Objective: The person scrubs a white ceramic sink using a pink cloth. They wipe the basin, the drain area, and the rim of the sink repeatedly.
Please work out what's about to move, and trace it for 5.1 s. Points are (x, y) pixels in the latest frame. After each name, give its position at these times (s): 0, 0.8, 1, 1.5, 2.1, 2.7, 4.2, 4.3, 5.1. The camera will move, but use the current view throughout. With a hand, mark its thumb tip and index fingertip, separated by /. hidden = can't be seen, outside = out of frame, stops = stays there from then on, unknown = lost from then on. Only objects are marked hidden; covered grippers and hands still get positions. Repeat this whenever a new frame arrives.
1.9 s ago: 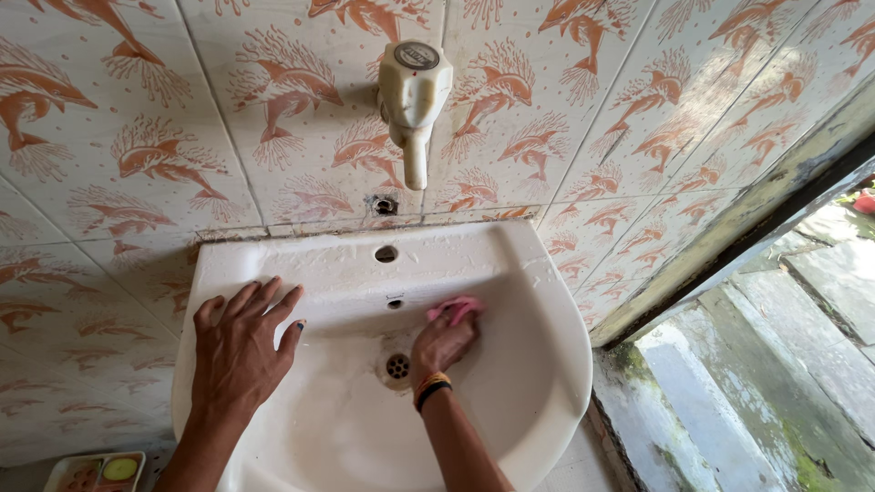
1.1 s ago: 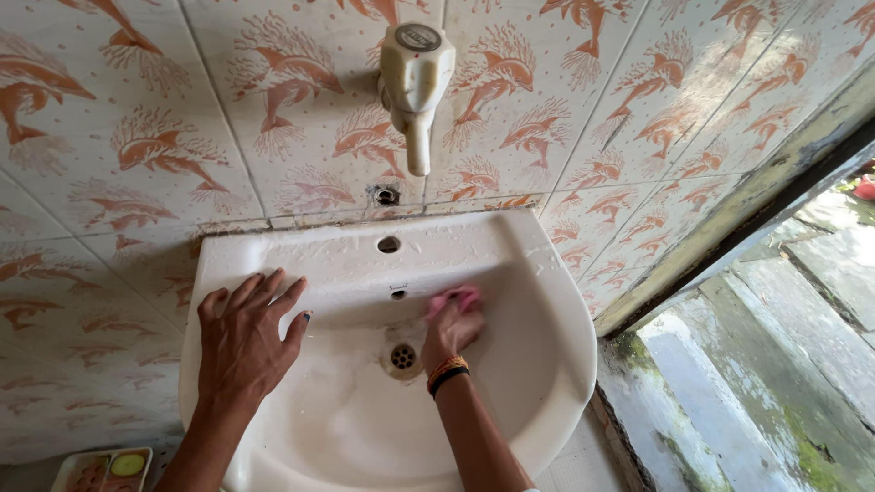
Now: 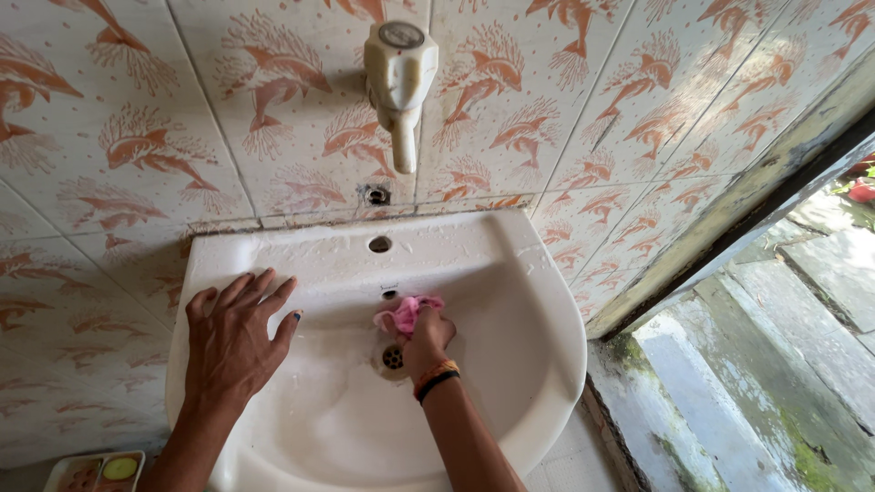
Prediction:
pink cloth: (409, 313) (471, 262) (445, 296) (465, 282) (458, 287) (472, 270) (439, 287) (424, 285) (432, 271)
right hand: (430, 302)/(423, 301) (459, 283)/(470, 265) (451, 288)/(456, 280) (474, 278)/(481, 271) (470, 278)/(465, 276) (462, 283)/(493, 261) (437, 287)/(445, 279) (416, 286)/(428, 278) (423, 272)/(439, 262)

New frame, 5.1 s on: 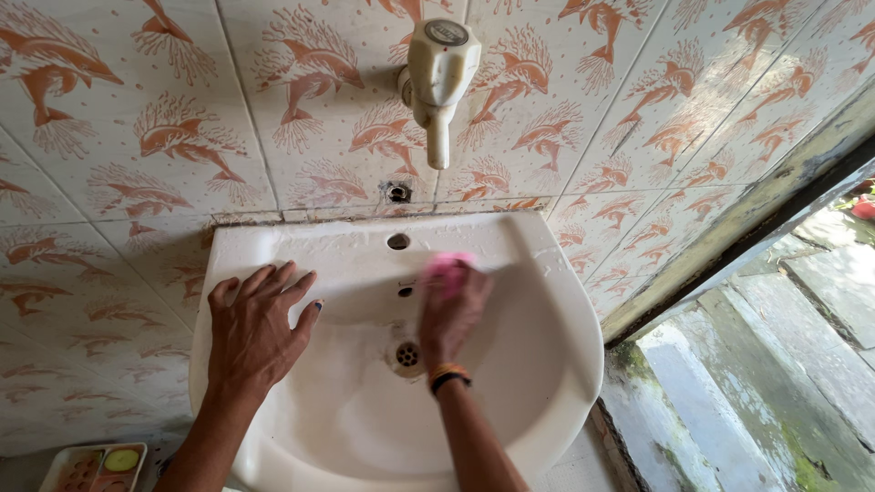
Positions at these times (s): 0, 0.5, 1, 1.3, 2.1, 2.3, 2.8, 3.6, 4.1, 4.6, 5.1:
pink cloth: (450, 271) (398, 282) (444, 310) (403, 336) (318, 351) (398, 340) (347, 340) (434, 321) (417, 330) (461, 261) (469, 291)
right hand: (441, 272)/(457, 262) (391, 285)/(397, 277) (448, 301)/(459, 306) (416, 339)/(412, 323) (337, 361)/(319, 336) (393, 354)/(402, 335) (365, 340)/(358, 327) (437, 324)/(444, 307) (431, 332)/(423, 321) (455, 270)/(471, 270) (468, 280)/(468, 286)

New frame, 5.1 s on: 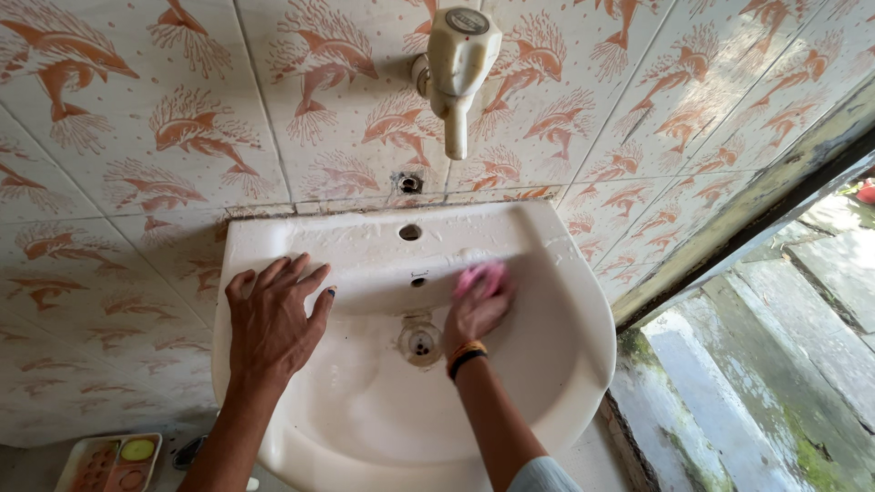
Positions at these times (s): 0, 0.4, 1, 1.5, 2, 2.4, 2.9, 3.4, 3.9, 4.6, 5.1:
pink cloth: (480, 280) (460, 285) (433, 305) (408, 274) (400, 269) (470, 261) (481, 284) (494, 269) (506, 267) (436, 311) (409, 321)
right hand: (479, 270)/(478, 276) (456, 279)/(451, 294) (435, 277)/(437, 289) (425, 266)/(417, 271) (399, 286)/(394, 261) (458, 265)/(475, 248) (485, 270)/(487, 265) (504, 273)/(504, 267) (503, 264)/(498, 259) (434, 310)/(439, 313) (412, 323)/(423, 309)

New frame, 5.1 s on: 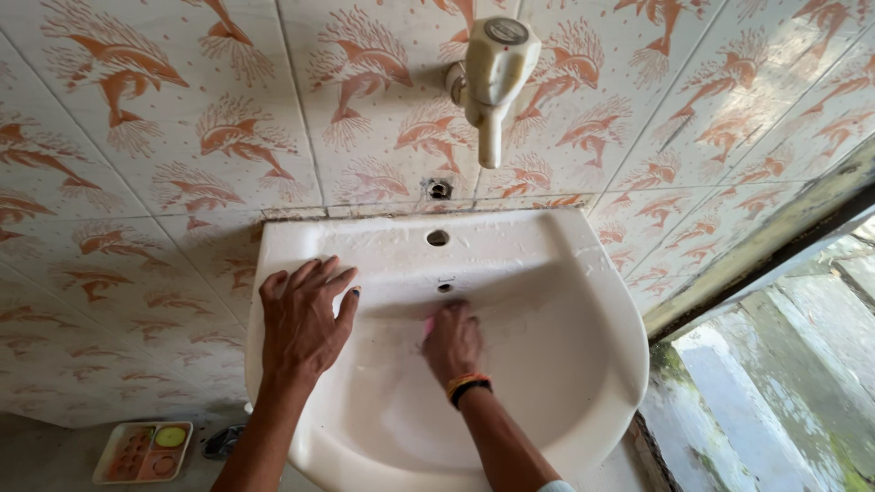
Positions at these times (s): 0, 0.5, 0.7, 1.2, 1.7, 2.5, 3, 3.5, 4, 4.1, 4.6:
pink cloth: (429, 327) (391, 330) (334, 330) (335, 327) (336, 327) (433, 270) (384, 276) (424, 287) (408, 283) (336, 314) (458, 295)
left hand: (354, 295)/(350, 271) (295, 271)/(279, 259) (280, 278)/(249, 268) stops
right hand: (433, 329)/(443, 315) (392, 337)/(393, 335) (344, 329)/(339, 324) (343, 326)/(335, 320) (340, 329)/(332, 312) (422, 275)/(426, 262) (391, 289)/(390, 265) (421, 298)/(433, 283) (397, 288)/(408, 276) (346, 320)/(350, 300) (453, 298)/(463, 297)

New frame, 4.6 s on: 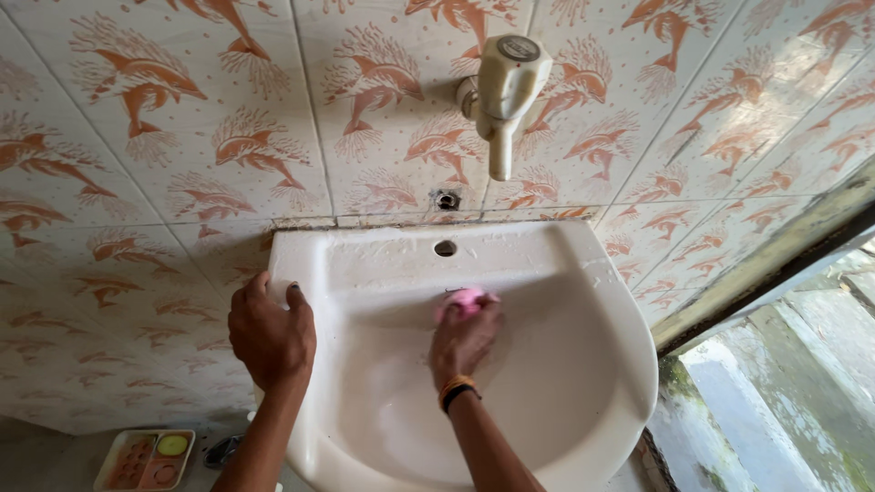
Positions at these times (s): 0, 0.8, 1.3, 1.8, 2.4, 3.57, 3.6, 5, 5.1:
pink cloth: (466, 302) (413, 339) (454, 339) (412, 344) (344, 380) (346, 348) (359, 360) (394, 397) (348, 377)
right hand: (461, 305)/(471, 304) (418, 352)/(413, 337) (459, 340)/(470, 327) (413, 356)/(417, 340) (350, 359)/(352, 353) (362, 348)/(361, 348) (367, 349)/(367, 348) (386, 376)/(398, 374) (346, 365)/(353, 351)

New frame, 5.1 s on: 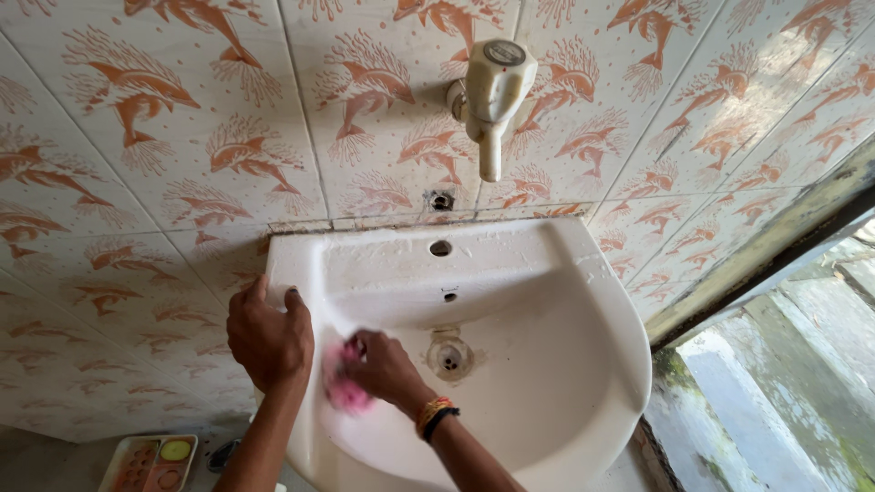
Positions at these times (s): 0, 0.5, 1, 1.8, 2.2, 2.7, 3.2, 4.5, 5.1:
pink cloth: (347, 379) (342, 369) (348, 365) (380, 370) (355, 372) (380, 367) (374, 361) (336, 374) (333, 322)
right hand: (346, 366)/(352, 352) (343, 360)/(340, 355) (358, 357)/(353, 358) (384, 363)/(382, 353) (359, 361)/(361, 350) (378, 358)/(384, 353) (379, 363)/(385, 363) (344, 361)/(335, 348) (339, 325)/(334, 316)

